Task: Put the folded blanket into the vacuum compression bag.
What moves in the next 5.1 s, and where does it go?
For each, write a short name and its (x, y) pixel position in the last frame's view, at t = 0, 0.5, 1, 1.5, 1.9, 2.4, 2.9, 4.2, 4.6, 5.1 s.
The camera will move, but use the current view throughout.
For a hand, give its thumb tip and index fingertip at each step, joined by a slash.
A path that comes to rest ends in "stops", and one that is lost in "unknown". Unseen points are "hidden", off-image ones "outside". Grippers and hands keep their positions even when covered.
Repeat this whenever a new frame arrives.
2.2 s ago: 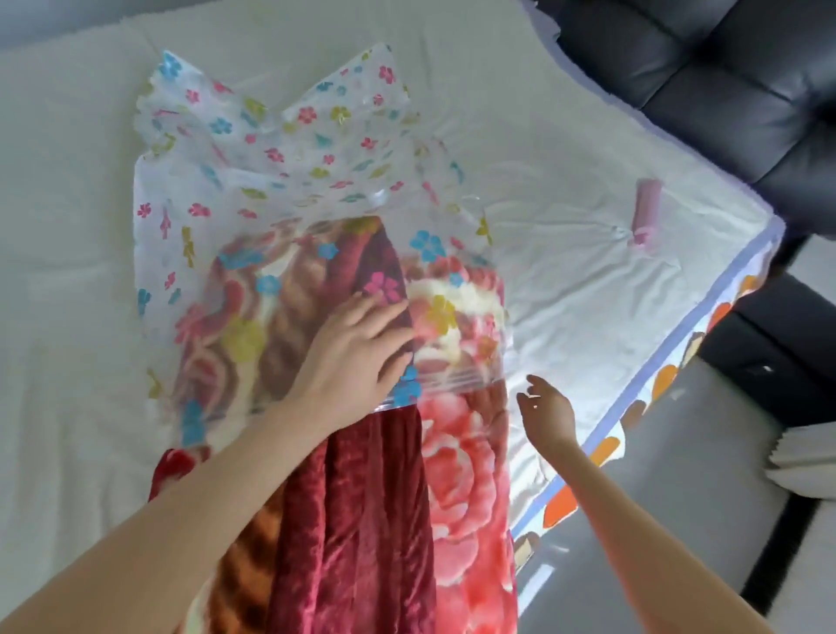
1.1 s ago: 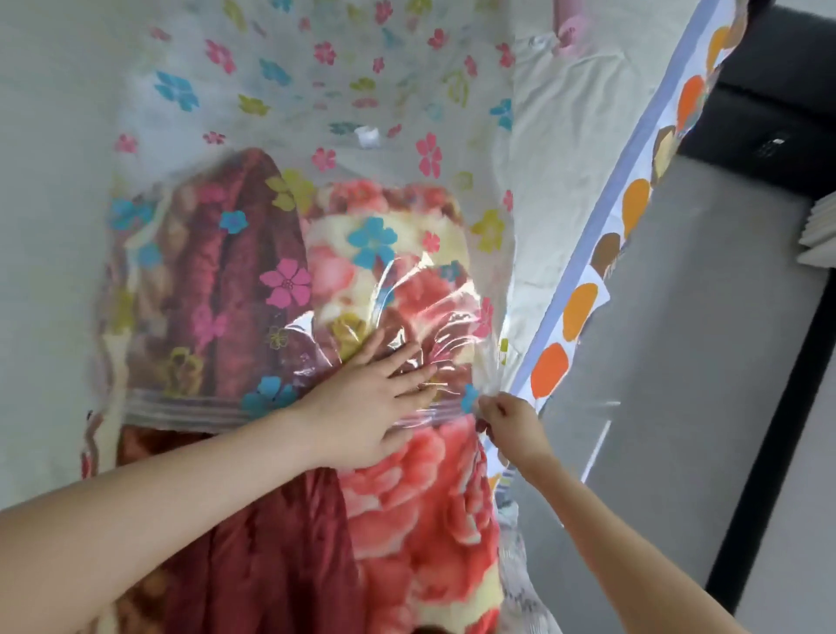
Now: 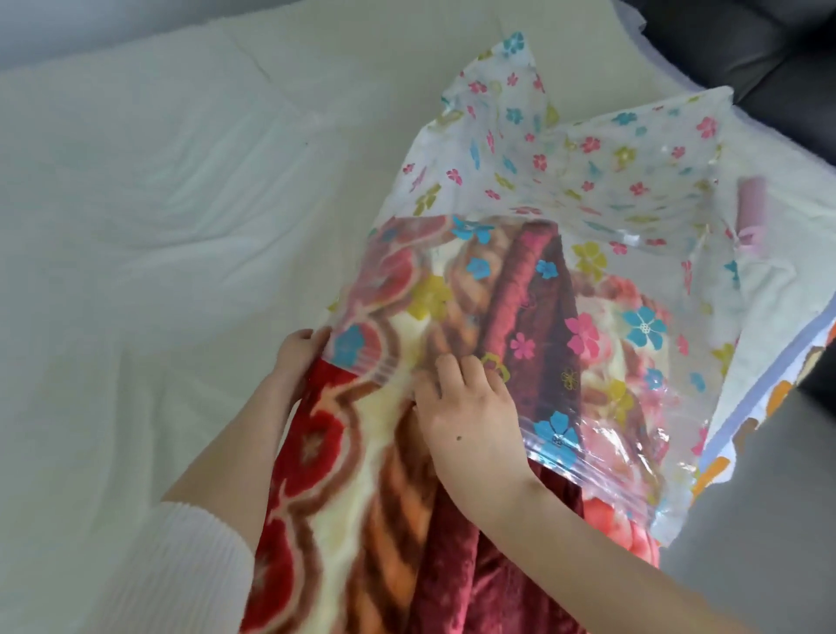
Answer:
flower-print vacuum bag: (549, 281) (473, 298) (481, 276) (493, 289) (481, 283) (545, 227) (558, 13) (427, 227) (418, 238) (420, 259)
red floral fleece blanket: (457, 444) (445, 471) (462, 502) (465, 470) (434, 489) (495, 481) (743, 447) (586, 469) (571, 469) (584, 466)
left hand: (331, 328)/(329, 343) (290, 452)/(268, 466) (260, 391)/(254, 395) (458, 427)/(357, 352) (388, 424)/(302, 396) (385, 392)/(346, 393) (405, 375)/(428, 378) (371, 464)/(363, 434) (347, 426)/(348, 426) (332, 437)/(329, 458)
right hand: (452, 404)/(438, 399) (451, 531)/(441, 559) (517, 477)/(501, 468) (635, 419)/(603, 437) (599, 420)/(583, 445) (649, 381)/(710, 443) (444, 307)/(459, 278) (602, 402)/(600, 381) (608, 349)/(598, 333) unknown

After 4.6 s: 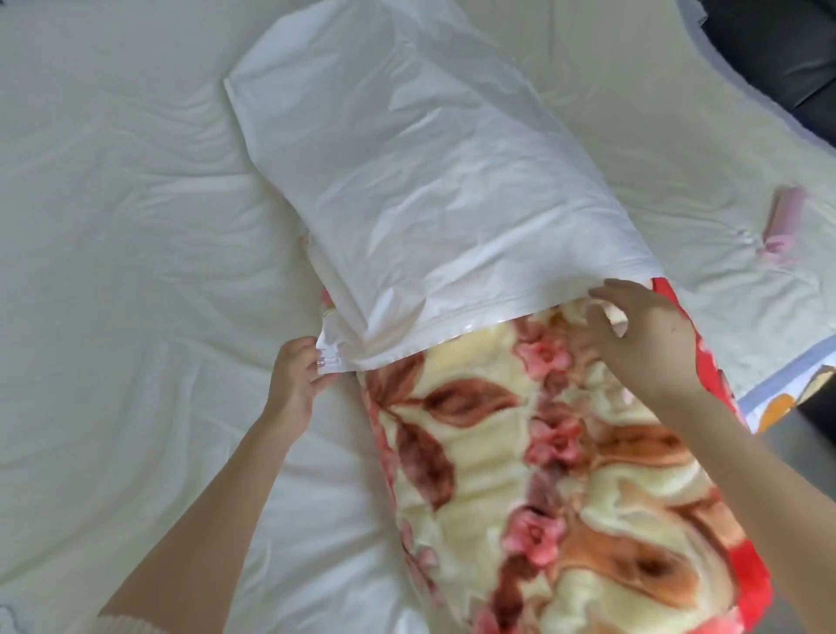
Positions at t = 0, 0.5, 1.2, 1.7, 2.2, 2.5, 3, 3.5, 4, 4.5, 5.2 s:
flower-print vacuum bag: (425, 183) (423, 206) (395, 178) (411, 199) (512, 149) (567, 147) (639, 157) (571, 168) (574, 203) (525, 224) (460, 224)
red floral fleece blanket: (536, 418) (547, 419) (565, 419) (542, 425) (584, 383) (574, 376) (618, 410) (601, 398) (610, 437) (553, 450) (522, 471)
left hand: (331, 354)/(333, 357) (317, 367)/(311, 386) (372, 410)/(364, 406) (395, 337)/(366, 358) (639, 270)/(632, 249) (618, 254)/(626, 258) (689, 330)/(674, 324) (632, 308)/(628, 296) (654, 384)/(633, 376) (634, 253)/(622, 238) (336, 415)/(316, 342)

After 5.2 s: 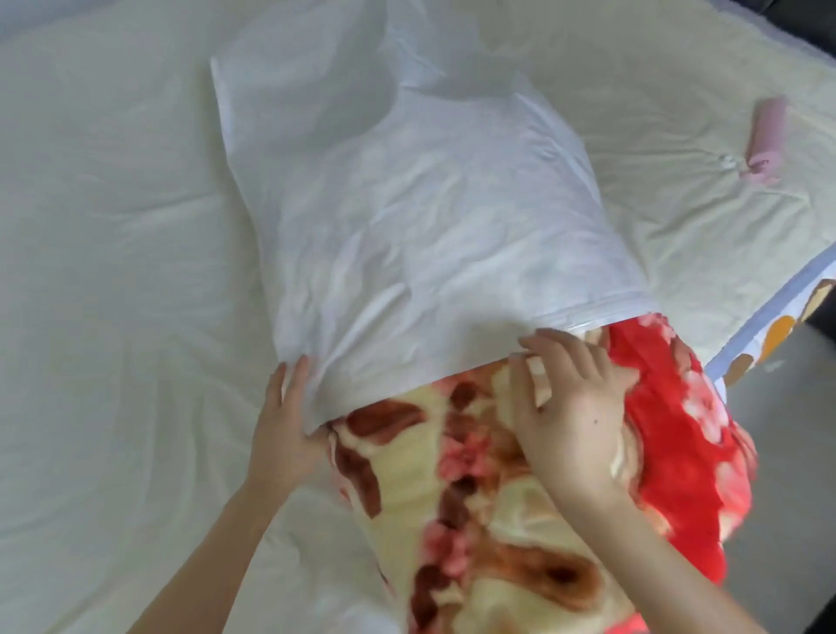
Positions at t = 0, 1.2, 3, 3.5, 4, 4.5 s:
flower-print vacuum bag: (418, 216) (346, 203) (264, 179) (218, 170) (344, 251) (440, 267)
red floral fleece blanket: (522, 444) (587, 445) (549, 483) (500, 521) (530, 514) (610, 509)
left hand: (338, 421)/(304, 356) (374, 390)/(366, 439) (348, 432)/(352, 428) (332, 440)/(269, 493) (241, 510)/(252, 516) (440, 596)/(426, 588)
right hand: (525, 355)/(525, 344) (517, 410)/(507, 419) unknown

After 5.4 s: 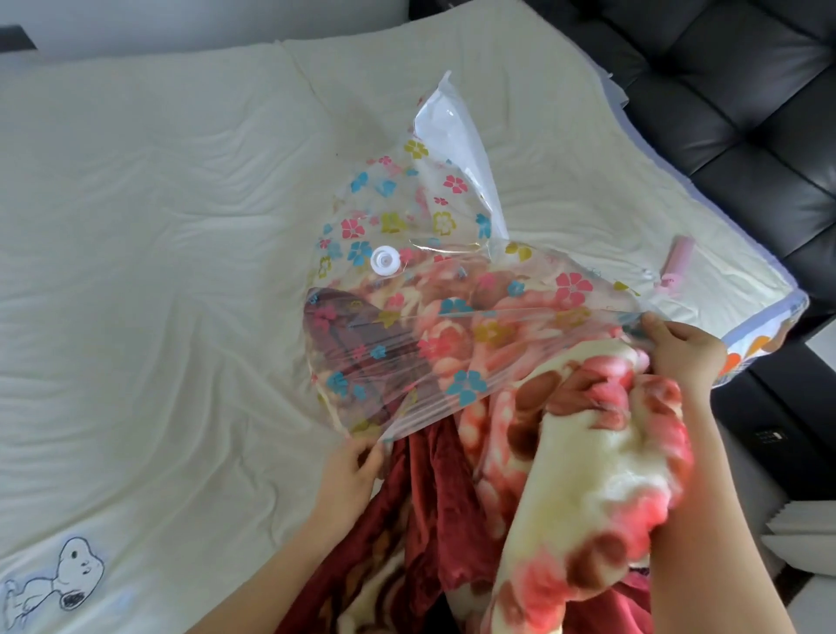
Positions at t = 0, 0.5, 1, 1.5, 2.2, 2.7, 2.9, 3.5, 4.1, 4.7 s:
flower-print vacuum bag: (438, 288) (432, 148) (395, 263) (377, 275) (299, 298) (305, 320) (324, 331) (337, 302) (382, 215) (429, 211)
red floral fleece blanket: (503, 451) (477, 394) (424, 450) (401, 448) (385, 479) (368, 496) (250, 561) (425, 458) (534, 355) (507, 367)
left hand: (379, 442)/(384, 468) (343, 206)/(330, 242) (333, 272)/(310, 293) (258, 282)/(281, 292) (362, 430)/(338, 333) (220, 481)/(241, 477) (232, 503)/(227, 479) (272, 418)/(282, 436) (383, 186)/(382, 190) (407, 258)/(371, 277)

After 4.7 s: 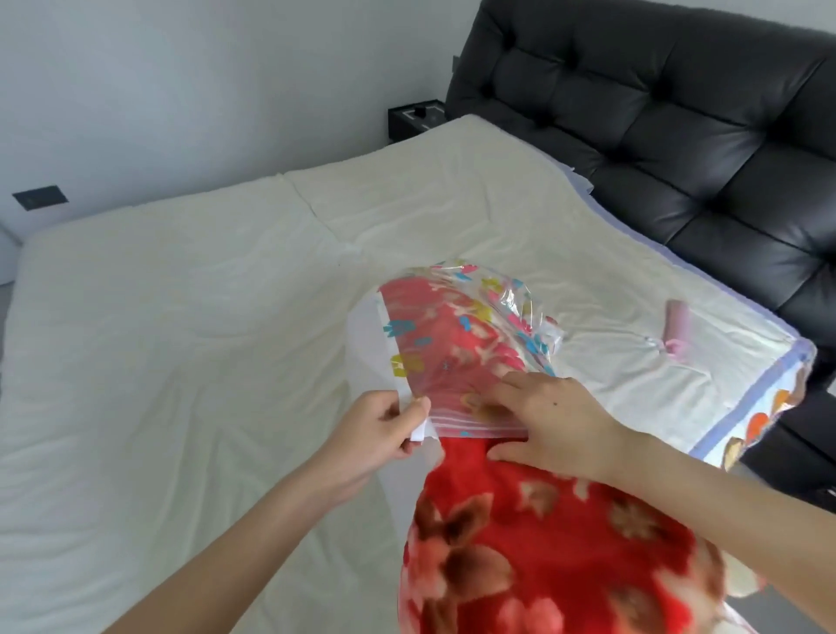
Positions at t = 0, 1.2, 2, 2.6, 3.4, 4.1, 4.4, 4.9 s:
flower-print vacuum bag: (444, 353) (484, 414) (537, 389) (321, 461) (295, 470) (360, 453) (362, 456) (373, 446)
red floral fleece blanket: (542, 497) (583, 613) (757, 550) (592, 480) (500, 396) (523, 376) (526, 370) (531, 345)
left hand: (427, 396)/(397, 425) (469, 491)/(473, 502) (578, 345)/(584, 349) (314, 354)/(311, 355) (248, 319)/(252, 332) (293, 251)/(288, 254) (292, 252)/(283, 252) (317, 236)/(306, 232)
right hand: (486, 446)/(482, 411) (605, 604)/(604, 497) (821, 370)/(822, 340) (457, 359)/(507, 364) (335, 375)/(331, 376) (476, 512)/(469, 520) (462, 582)/(472, 499) (522, 489)/(488, 430)

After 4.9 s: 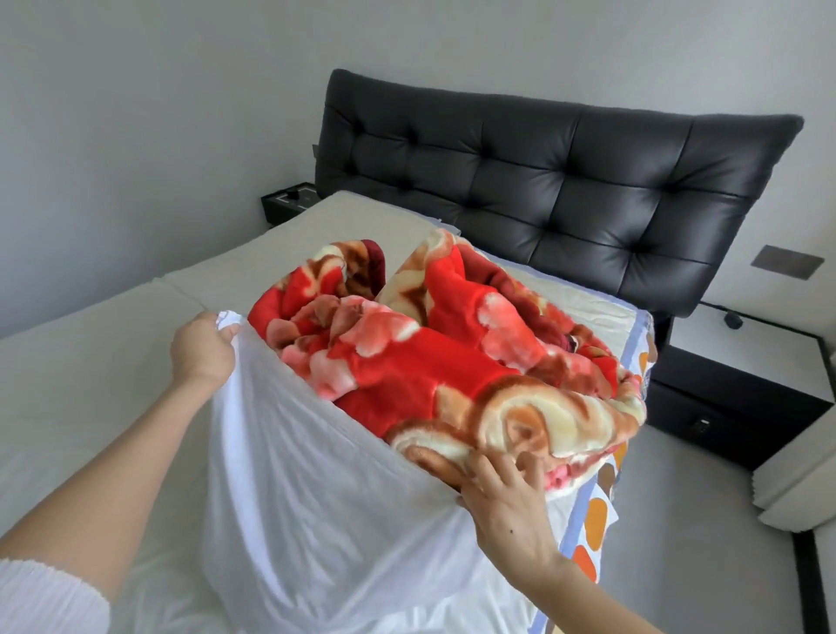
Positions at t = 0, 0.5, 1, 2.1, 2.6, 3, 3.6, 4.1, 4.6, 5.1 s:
flower-print vacuum bag: (333, 503) (357, 450) (386, 569) (387, 620) (388, 491) (391, 487) (405, 555) (361, 618) outside (378, 613)
red floral fleece blanket: (444, 366) (400, 275) (459, 403) (434, 421) (459, 265) (444, 303) (457, 393) (436, 429) (447, 447) (430, 423)
left hand: (228, 324)/(215, 324) (167, 273)/(161, 282) (212, 383)/(202, 412) (162, 410)/(156, 427) (57, 224)/(49, 249) (60, 261)/(54, 293) (76, 400)/(93, 445) (150, 424)/(190, 381) (154, 368)/(147, 379) (57, 291)/(46, 293)
right hand: (473, 488)/(430, 445) (538, 333)/(544, 346) (578, 503)/(563, 501) (608, 487)/(608, 504) (682, 299)/(672, 315) (678, 331)/(666, 354) (673, 437)/(667, 447) (678, 451)/(643, 454) (706, 446)/(686, 461) (665, 431)/(644, 403)

